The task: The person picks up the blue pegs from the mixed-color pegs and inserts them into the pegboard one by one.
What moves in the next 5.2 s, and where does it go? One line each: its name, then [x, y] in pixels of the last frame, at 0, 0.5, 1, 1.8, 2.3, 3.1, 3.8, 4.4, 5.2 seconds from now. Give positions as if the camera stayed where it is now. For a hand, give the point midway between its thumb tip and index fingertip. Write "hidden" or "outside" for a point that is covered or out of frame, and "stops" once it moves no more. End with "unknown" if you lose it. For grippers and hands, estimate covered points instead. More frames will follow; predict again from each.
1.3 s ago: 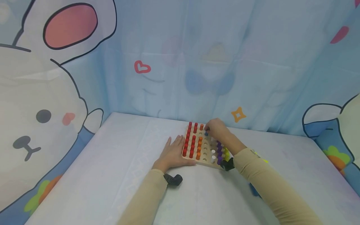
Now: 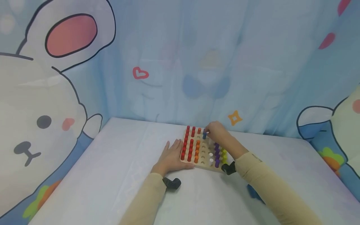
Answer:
blue peg: hidden hidden hidden [273, 191] [273, 191] [272, 190] [270, 189] [266, 185] [258, 179]
right hand: [215, 133] [225, 136] [239, 141] [266, 161] [275, 180] [280, 191] [277, 188] [272, 184] [263, 180]

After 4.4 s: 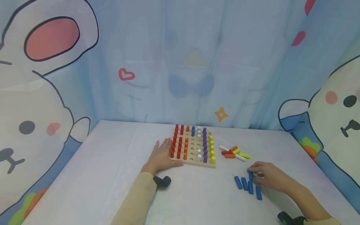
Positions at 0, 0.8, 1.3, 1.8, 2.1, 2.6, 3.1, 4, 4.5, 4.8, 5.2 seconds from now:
blue peg: [251, 176] [244, 171] [238, 169] [232, 168] [229, 166] [225, 165] [222, 162] [221, 161] [220, 158] [219, 156] [219, 155]
right hand: [257, 175] [249, 171] [243, 169] [237, 167] [235, 166] [231, 164] [228, 162] [228, 161] [226, 159] [226, 157] [225, 154]

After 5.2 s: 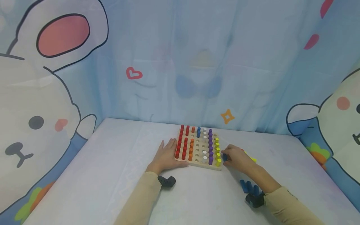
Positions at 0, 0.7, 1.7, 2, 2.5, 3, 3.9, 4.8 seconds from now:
blue peg: [225, 157] [226, 157] [225, 157] [224, 154] [225, 147] [218, 141] [203, 138] [198, 138]
right hand: [231, 157] [231, 157] [234, 154] [233, 151] [234, 145] [227, 139] [213, 135] [209, 135]

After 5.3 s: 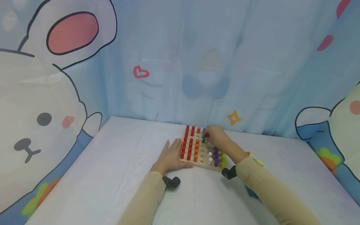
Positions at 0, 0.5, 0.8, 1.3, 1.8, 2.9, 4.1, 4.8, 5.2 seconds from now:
right hand: [213, 136] [213, 136] [213, 136] [212, 135] [212, 136] [213, 137] [234, 147] [256, 165] [265, 180]

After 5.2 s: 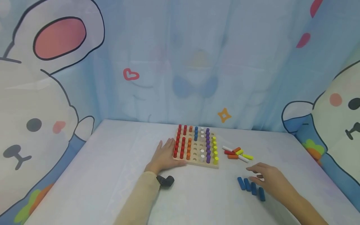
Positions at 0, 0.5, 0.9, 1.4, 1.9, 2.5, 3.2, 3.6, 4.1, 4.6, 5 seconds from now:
blue peg: [262, 194] [262, 194] [261, 192] [261, 193] [258, 190] [258, 184] [250, 173] [242, 169] [232, 164] [227, 160] [226, 157]
right hand: [256, 174] [262, 184] [263, 189] [265, 192] [263, 190] [263, 183] [256, 174] [249, 170] [238, 165] [233, 160] [232, 158]

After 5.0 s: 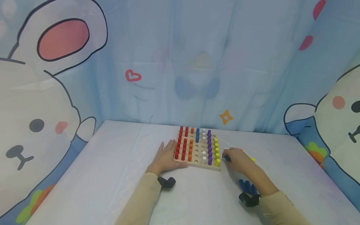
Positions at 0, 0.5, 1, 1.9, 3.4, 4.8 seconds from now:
blue peg: [228, 159] [229, 157] [228, 157] [229, 158] [226, 151] [222, 146]
right hand: [233, 160] [235, 158] [236, 158] [235, 156] [233, 147] [231, 143]

